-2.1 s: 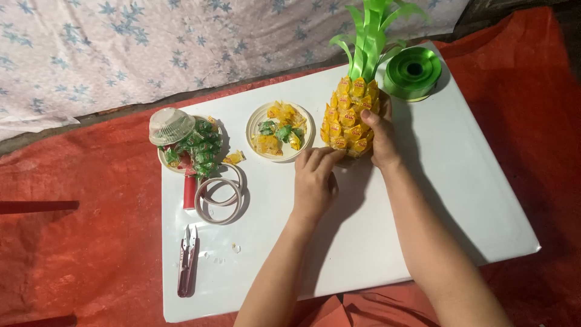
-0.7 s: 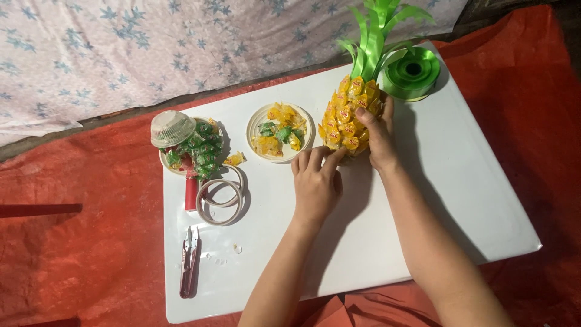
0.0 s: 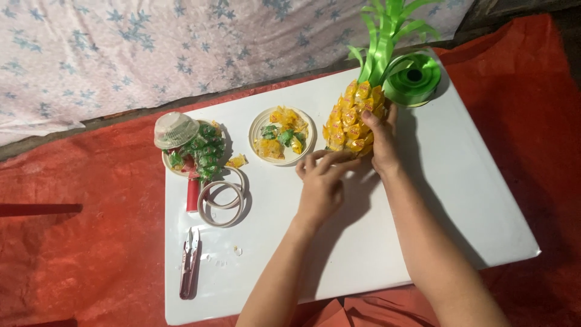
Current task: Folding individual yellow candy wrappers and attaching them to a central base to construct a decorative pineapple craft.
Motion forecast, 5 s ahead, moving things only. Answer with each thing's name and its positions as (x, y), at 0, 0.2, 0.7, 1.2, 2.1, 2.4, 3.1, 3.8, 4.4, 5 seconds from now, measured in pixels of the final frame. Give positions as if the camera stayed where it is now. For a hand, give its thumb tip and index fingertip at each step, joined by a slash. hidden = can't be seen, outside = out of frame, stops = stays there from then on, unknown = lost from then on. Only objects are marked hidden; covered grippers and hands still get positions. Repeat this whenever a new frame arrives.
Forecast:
yellow candy-wrapper pineapple with green ribbon leaves: (358, 108) (359, 109) (363, 112) (370, 112) (361, 118) stops
left hand: (332, 174)/(358, 164) (315, 173)/(335, 159) (324, 174)/(344, 160) (318, 173)/(336, 156) (345, 165)/(342, 164) (345, 167)/(342, 166) (348, 167)/(340, 162) (338, 161)/(335, 154) (351, 164)/(349, 153) (350, 161)/(349, 149)
right hand: (355, 101)/(388, 92) (362, 105)/(377, 87) (378, 117)/(370, 101) (395, 106)/(374, 99) (378, 106)/(368, 96) (377, 108)/(370, 96) (375, 109)/(368, 93) (383, 106)/(368, 95) (379, 105)/(366, 97) (378, 105)/(367, 96)

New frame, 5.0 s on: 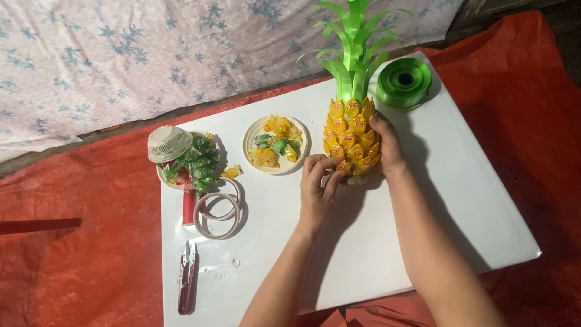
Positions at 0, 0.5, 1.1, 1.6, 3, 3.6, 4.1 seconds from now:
left hand: (343, 170)/(340, 158) (341, 172)/(338, 161) (342, 171)/(339, 159) (342, 170)/(338, 157) (336, 185)/(352, 167) (331, 187)/(354, 172) (329, 187)/(350, 174)
right hand: (368, 114)/(357, 104) (368, 113)/(355, 103) (367, 113)/(356, 103) (367, 114)/(355, 103) (374, 111)/(359, 108) (381, 109)/(363, 107) (382, 110)/(367, 109)

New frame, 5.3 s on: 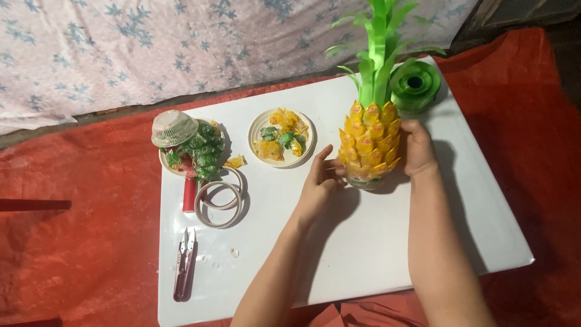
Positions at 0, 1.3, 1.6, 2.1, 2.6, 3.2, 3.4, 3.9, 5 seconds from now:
yellow candy-wrapper pineapple with green ribbon leaves: (370, 128) (381, 124) (381, 124) (379, 126) (366, 125) (361, 120) stops
left hand: (333, 189)/(333, 149) (346, 177)/(367, 160) (327, 172)/(336, 154) (288, 130)/(294, 124) (337, 175)/(338, 122) (258, 137)/(263, 110) (263, 135)/(273, 113) (269, 134)/(272, 123) (257, 146)/(258, 134)
right hand: (403, 124)/(389, 113) (404, 103)/(376, 102) (407, 102)/(384, 102) (399, 108)/(386, 99) (365, 134)/(379, 100) (354, 143)/(372, 104) (358, 141)/(373, 101) (357, 139)/(372, 101) (360, 143)/(374, 103)

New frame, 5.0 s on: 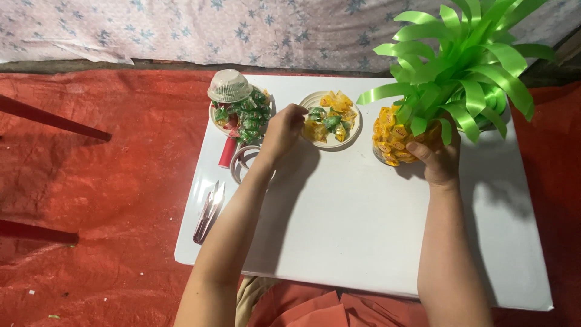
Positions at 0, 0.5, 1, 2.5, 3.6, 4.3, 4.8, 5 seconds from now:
small yellow candy wrapper: hidden hidden hidden (315, 99) (337, 150) (323, 134) (338, 143) (344, 150)
left hand: (301, 124)/(305, 112) (312, 126)/(323, 114) (318, 98)/(326, 88) (310, 97)/(302, 99) (336, 154)/(339, 139) (325, 137)/(329, 131) (338, 148)/(333, 137) (343, 157)/(342, 145)
right hand: (406, 144)/(431, 109) (407, 145)/(432, 111) (401, 142)/(422, 110) (480, 145)/(467, 134) (341, 155)/(343, 165) (354, 172)/(343, 161) (346, 153)/(346, 150) (351, 150)/(352, 144)

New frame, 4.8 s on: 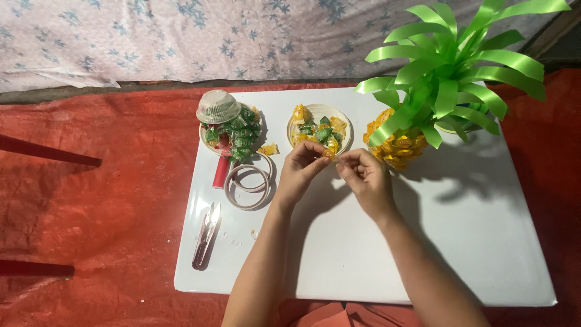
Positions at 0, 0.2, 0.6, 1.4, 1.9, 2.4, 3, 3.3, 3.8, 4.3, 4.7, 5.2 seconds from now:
small yellow candy wrapper: (330, 155) (337, 163) (337, 180) (333, 166) (336, 172) (332, 180) (331, 160) (332, 163) (338, 163) (332, 167) (327, 162) (332, 172)
left hand: (331, 160)/(325, 149) (336, 169)/(334, 157) (333, 179)/(335, 165) (335, 178)/(334, 163) (339, 183)/(337, 170) (342, 175)/(340, 176) (325, 153)/(327, 156) (328, 160)/(331, 159) (324, 154)/(333, 152) (325, 159)/(326, 158) (336, 167)/(335, 156) (333, 171)/(332, 167)
right hand: (338, 165)/(338, 162) (344, 162)/(344, 156) (338, 176)/(335, 174) (339, 164)/(338, 168) (343, 168)/(343, 173) (338, 174)/(341, 178) (332, 167)/(333, 165) (334, 169)/(338, 167) (344, 165)/(338, 168) (340, 164)/(334, 174) (338, 174)/(338, 186) (424, 160)/(453, 121)

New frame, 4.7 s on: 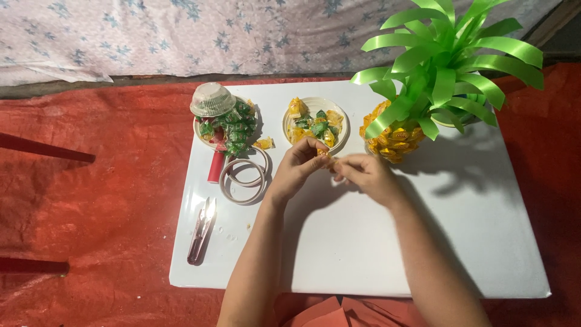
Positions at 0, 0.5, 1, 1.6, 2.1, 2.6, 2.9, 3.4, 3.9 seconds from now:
yellow candy-wrapper pineapple with green ribbon leaves: (398, 123) (398, 123) (413, 121) (420, 121) (414, 126) (404, 125) (398, 126) (398, 119) (397, 119)
small yellow candy wrapper: (323, 154) (328, 164) (345, 167) (364, 178) (355, 178) (350, 174) (348, 176) (339, 159) (378, 153)
left hand: (332, 160)/(331, 148) (330, 163)/(328, 160) (347, 171)/(349, 160) (365, 181)/(368, 174) (353, 180)/(357, 173) (348, 172)/(351, 168) (348, 174)/(350, 170) (344, 164)/(344, 156) (380, 156)/(376, 145)
right hand: (335, 167)/(335, 179) (421, 152)/(450, 113) (381, 141)/(408, 120) (430, 123)/(434, 98) (436, 119)/(423, 108) (428, 119)/(413, 113) (433, 121)/(416, 107) (434, 115)/(409, 100) (432, 114)/(405, 102)

